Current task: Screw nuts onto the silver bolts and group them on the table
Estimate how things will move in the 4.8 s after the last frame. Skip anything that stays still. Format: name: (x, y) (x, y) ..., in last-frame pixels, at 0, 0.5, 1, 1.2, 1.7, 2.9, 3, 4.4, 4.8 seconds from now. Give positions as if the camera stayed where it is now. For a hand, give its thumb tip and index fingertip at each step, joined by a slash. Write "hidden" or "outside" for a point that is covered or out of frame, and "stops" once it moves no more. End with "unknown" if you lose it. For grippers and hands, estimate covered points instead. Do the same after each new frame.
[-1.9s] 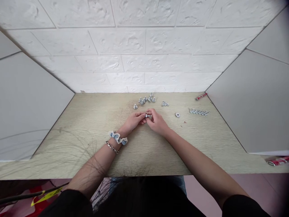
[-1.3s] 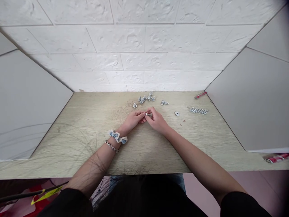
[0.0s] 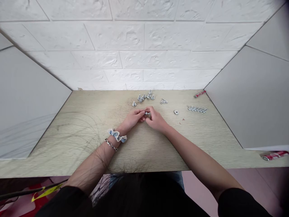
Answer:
right hand: (146, 117)/(145, 111) (146, 112)/(147, 117) (146, 113)/(147, 113) (146, 111)/(148, 117) (146, 115)/(146, 110) (145, 114)/(146, 114) (146, 113)/(147, 114) (146, 113)/(146, 114) (146, 116)/(146, 114)

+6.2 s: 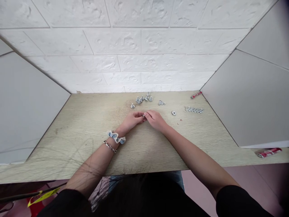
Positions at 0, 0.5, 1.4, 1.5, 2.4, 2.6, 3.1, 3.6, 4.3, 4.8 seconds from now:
left hand: (146, 119)/(148, 116) (146, 118)/(148, 114) (147, 116)/(148, 112) (147, 117)/(147, 111) (144, 113)/(145, 110) (148, 116)/(149, 112) (141, 110)/(142, 109) (146, 115)/(145, 112) (146, 115)/(145, 113) (141, 113)/(142, 111)
right hand: (145, 113)/(147, 119) (146, 118)/(143, 116) (144, 118)/(141, 115) (143, 118)/(141, 112) (143, 119)/(141, 112) (140, 124)/(138, 111) (143, 117)/(140, 112) (143, 117)/(141, 116) (144, 117)/(142, 118) (143, 119)/(144, 123)

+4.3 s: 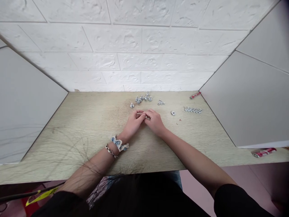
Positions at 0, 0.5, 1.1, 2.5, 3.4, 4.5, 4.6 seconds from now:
silver bolt with washer and nut: (145, 116) (144, 118) (143, 120) (140, 102) stops
left hand: (146, 114)/(144, 113) (140, 113)/(141, 110) (136, 111)/(138, 109) (142, 114)/(144, 112) (141, 114)/(144, 111) (144, 117)/(148, 117) (144, 117)/(147, 117)
right hand: (144, 117)/(141, 118) (142, 119)/(143, 123) (142, 116)/(142, 116) (174, 112)/(171, 111) (174, 111)/(170, 108) (160, 104)/(160, 106) (158, 105)/(159, 107)

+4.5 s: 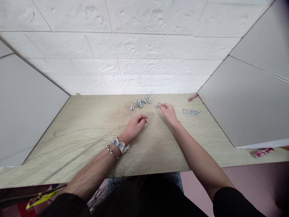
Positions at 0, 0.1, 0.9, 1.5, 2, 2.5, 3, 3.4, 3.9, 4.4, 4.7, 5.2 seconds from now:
silver washer: hidden hidden (147, 121) (143, 117) (143, 119) (143, 119) (143, 119) (144, 121) (144, 118) (142, 115) (145, 117) (146, 117)
silver bolt: (184, 110) (184, 110) (184, 110) (184, 110) (184, 110) (184, 110) (184, 110) (182, 110) (179, 110) (147, 117) stops
left hand: (144, 119)/(148, 119) (144, 119)/(147, 119) (149, 124)/(151, 122) (143, 117)/(144, 114) (144, 122)/(145, 123) (145, 119)/(144, 121) (144, 121)/(143, 123) (145, 122)/(143, 124) (145, 119)/(143, 122) (142, 116)/(143, 119) (144, 119)/(148, 118) (146, 120)/(149, 117)
right hand: (159, 106)/(160, 108) (158, 107)/(159, 109) (147, 115)/(145, 113) (144, 118)/(142, 117) (145, 119)/(144, 122) (143, 118)/(144, 119) (145, 118)/(145, 121) (185, 109)/(185, 107) (180, 108)/(179, 109) (146, 119)/(146, 120) stops

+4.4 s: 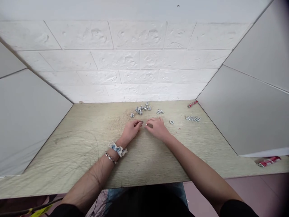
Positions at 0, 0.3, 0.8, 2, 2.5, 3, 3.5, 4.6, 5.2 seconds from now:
silver washer: (142, 122) (145, 124) (146, 125) (147, 125) (148, 125) hidden hidden hidden (145, 129)
left hand: (142, 123)/(143, 126) (144, 126)/(148, 125) (146, 127)/(149, 124) (147, 127)/(148, 125) (147, 128)/(149, 126) (148, 128)/(149, 125) (148, 129)/(148, 126) (148, 130)/(148, 130) (147, 131)/(148, 131)
right hand: (146, 126)/(146, 127) (145, 127)/(145, 129) (147, 126)/(146, 127) (146, 128)/(145, 130) (146, 128)/(145, 130) (149, 126)/(144, 129) (153, 121)/(149, 117) (155, 119)/(154, 118) (149, 123)/(147, 123)

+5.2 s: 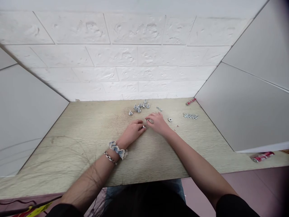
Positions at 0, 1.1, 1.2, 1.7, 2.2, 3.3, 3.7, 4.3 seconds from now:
small silver nut: (148, 120) hidden hidden hidden (144, 126) stops
right hand: (148, 121)/(145, 121) (140, 128)/(143, 123) (140, 128)/(140, 121) (143, 126)/(138, 121) (142, 128)/(140, 126) (149, 114)/(147, 121) (148, 115)/(145, 122) (144, 125)/(143, 127)

